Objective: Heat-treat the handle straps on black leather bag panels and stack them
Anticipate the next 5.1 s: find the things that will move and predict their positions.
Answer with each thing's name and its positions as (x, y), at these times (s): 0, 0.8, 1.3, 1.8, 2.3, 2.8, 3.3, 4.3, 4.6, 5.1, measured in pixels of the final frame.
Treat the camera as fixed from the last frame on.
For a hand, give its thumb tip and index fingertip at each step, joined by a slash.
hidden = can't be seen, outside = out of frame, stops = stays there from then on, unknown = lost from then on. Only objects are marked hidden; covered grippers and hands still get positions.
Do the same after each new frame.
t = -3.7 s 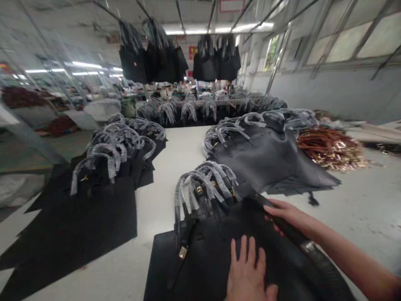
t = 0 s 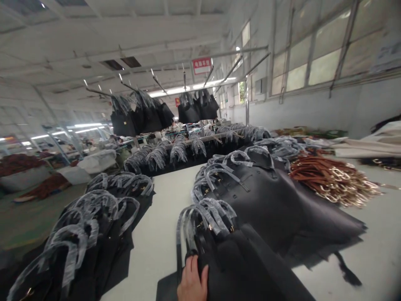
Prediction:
black leather bag panel with handle: (238, 276) outside outside outside outside outside outside outside outside outside

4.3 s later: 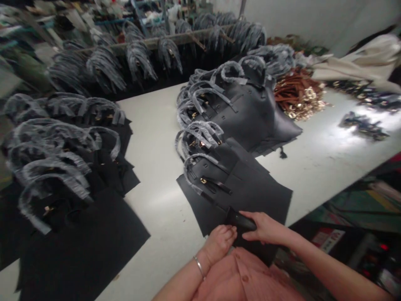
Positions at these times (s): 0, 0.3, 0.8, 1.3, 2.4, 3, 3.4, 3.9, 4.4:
black heat tool with hose: (244, 223) (229, 216) (221, 215) (213, 208) (284, 210) (278, 197) (283, 192) (258, 178) (249, 177)
black leather bag panel with handle: (241, 201) (234, 194) (238, 199) (242, 204) (154, 199) (149, 198) stops
right hand: (243, 234)/(234, 213) (229, 237)/(227, 208) (218, 232)/(218, 214) (215, 220)/(213, 195) (278, 212)/(281, 201) (269, 197)/(266, 193) (274, 191)/(274, 183) (247, 177)/(246, 172) (243, 180)/(244, 171)

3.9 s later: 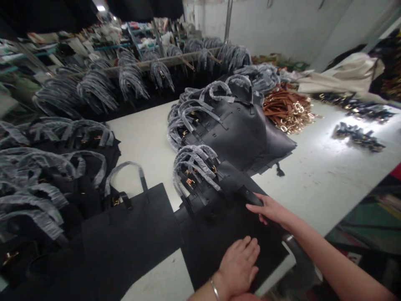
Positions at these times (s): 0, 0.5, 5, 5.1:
black heat tool with hose: (258, 205) (248, 203) (245, 242) (245, 243)
left hand: (262, 272)/(262, 248) (257, 265)/(255, 242) (214, 227)/(217, 225) (214, 228)/(218, 226)

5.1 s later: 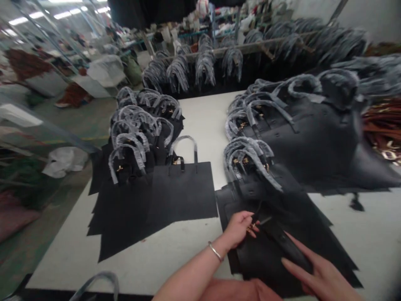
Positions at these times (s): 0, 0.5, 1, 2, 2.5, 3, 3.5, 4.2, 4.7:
black heat tool with hose: (290, 248) (288, 249) (298, 255) (385, 283) outside outside (316, 241) (290, 237) (307, 217)
black leather bag panel with handle: (276, 234) (276, 236) (278, 236) (283, 235) (347, 246) (285, 245) (274, 235) stops
left hand: (258, 218)/(260, 219) (260, 220)/(263, 219) (269, 234)/(269, 230) (290, 205)/(278, 193) (355, 200)/(327, 221) (260, 194)/(254, 196) (282, 249)/(286, 234) (277, 250)/(284, 241) (276, 252)/(285, 243)
right hand: (287, 261)/(284, 239) (279, 253)/(280, 233) (290, 263)/(289, 243) (369, 281)/(376, 272) unknown

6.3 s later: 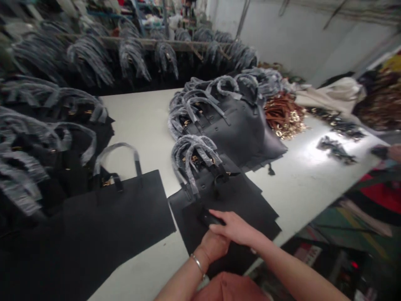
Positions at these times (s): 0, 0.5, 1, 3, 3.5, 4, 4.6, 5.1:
black heat tool with hose: (214, 222) (244, 229) (282, 244) hidden hidden hidden (202, 213) (225, 204)
black leather bag panel with handle: (226, 217) (223, 224) (227, 224) (93, 248) outside outside stops
left hand: (230, 242)/(232, 236) (206, 210)/(196, 198) (200, 207)/(194, 201) (87, 201)/(91, 204) (2, 241)/(1, 235) (228, 241)/(223, 218) (233, 253)/(228, 228) (218, 249)/(219, 224)
right hand: (213, 229)/(208, 212) (247, 239)/(245, 216) (284, 247)/(283, 235) unknown

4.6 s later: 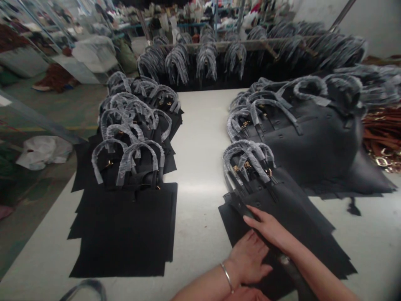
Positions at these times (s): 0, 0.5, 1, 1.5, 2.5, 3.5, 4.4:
black heat tool with hose: (249, 215) (279, 217) (314, 236) (317, 210) (282, 241) (281, 245) (283, 233)
left hand: (276, 270)/(273, 243) (259, 257)/(264, 234) (259, 249)/(265, 231) (268, 236)/(272, 218) (242, 208)/(241, 211) (251, 217)/(252, 218) (255, 220)/(256, 224)
right hand: (248, 217)/(246, 208) (275, 218)/(273, 207) (310, 230)/(304, 222) (309, 206)/(305, 200) (289, 253)/(279, 233) (287, 245)/(272, 228) (292, 242)/(277, 225)

